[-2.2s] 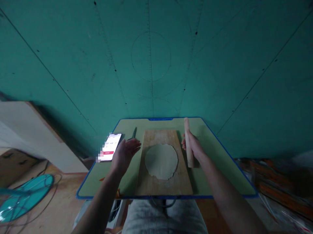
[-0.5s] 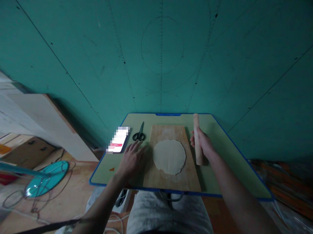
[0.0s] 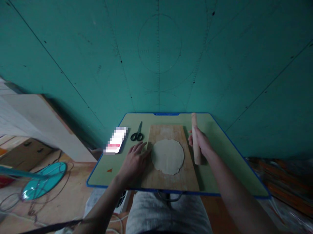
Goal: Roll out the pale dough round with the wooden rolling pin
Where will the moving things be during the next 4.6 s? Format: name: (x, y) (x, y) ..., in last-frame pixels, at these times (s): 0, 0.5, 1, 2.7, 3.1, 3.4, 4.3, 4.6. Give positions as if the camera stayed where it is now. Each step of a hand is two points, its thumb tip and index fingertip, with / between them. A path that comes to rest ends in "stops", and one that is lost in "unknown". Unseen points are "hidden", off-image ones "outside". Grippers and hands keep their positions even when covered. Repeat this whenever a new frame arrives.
left hand: (146, 156)/(152, 150) (134, 152)/(135, 149) (106, 177)/(107, 176) (135, 185)/(140, 176) (177, 177)/(182, 174) (179, 177)/(186, 170) (148, 151)/(149, 151) (149, 155)/(151, 153)

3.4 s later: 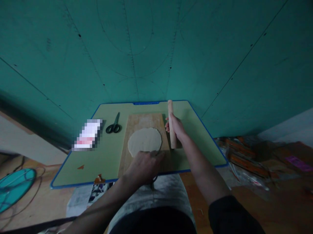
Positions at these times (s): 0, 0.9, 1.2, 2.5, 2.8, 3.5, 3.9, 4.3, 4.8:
wooden rolling pin: (172, 123) (172, 123) (172, 124) (173, 124) (172, 125) (148, 142) (150, 142) (155, 145) (158, 143)
left hand: (157, 162)/(164, 155) (124, 141)/(127, 142) (125, 145)/(129, 144) (136, 156)/(133, 145) (137, 156)/(135, 145) (137, 153)/(121, 137) (138, 154)/(128, 139) (140, 154)/(131, 141) (140, 154)/(132, 140)
right hand: (170, 112)/(166, 119) (169, 112)/(167, 119) (170, 113)/(167, 119) (169, 114)/(167, 120) (167, 114)/(166, 121) (147, 148)/(143, 139) (152, 147)/(145, 138) (154, 148)/(149, 141) (156, 141)/(154, 138)

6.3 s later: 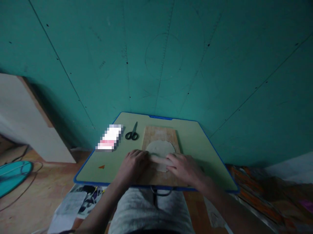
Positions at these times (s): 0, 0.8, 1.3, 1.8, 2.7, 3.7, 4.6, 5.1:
wooden rolling pin: (165, 161) (162, 155) (161, 149) (161, 146) (162, 146) (164, 151) (160, 139) (164, 147)
left hand: (144, 159)/(149, 154) (149, 146)/(149, 142) (149, 139)/(147, 133) (150, 135)/(146, 132) (152, 135)/(148, 128) (158, 149)/(150, 142) (155, 127)/(150, 129) (164, 151)/(156, 141)
right hand: (169, 165)/(168, 162) (177, 147)/(174, 144) (172, 140)/(172, 134) (172, 135)/(172, 131) (173, 136)/(172, 133) (174, 144)/(173, 142) (168, 125)/(167, 125) (173, 138)/(172, 136)

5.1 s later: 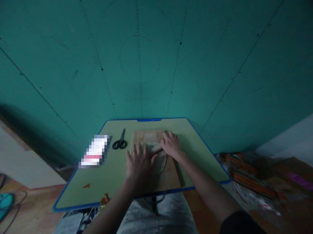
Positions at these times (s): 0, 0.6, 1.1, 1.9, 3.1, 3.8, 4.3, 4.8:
wooden rolling pin: (155, 150) (148, 144) (154, 147) (150, 154) (148, 154) (153, 160) stops
left hand: (154, 155)/(145, 146) (146, 140)/(138, 140) (156, 156)/(150, 146) (151, 178)/(159, 160) (147, 178)/(158, 166) (138, 166)/(139, 158) (137, 166)/(135, 157) (144, 172)/(135, 155)
right hand: (163, 139)/(162, 136) (152, 130)/(151, 128) (157, 135)/(155, 132) (140, 138)/(139, 134) (144, 139)/(142, 137) (166, 167)/(164, 153) (169, 166)/(166, 154) (173, 164)/(171, 154)

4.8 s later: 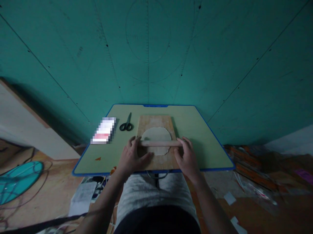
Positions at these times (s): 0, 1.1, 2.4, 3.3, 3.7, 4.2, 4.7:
left hand: (149, 153)/(141, 137) (123, 143)/(127, 151) (130, 144)/(130, 147) (128, 144)/(128, 143) (126, 153)/(132, 151) (129, 155)/(133, 157) (124, 152)/(124, 151)

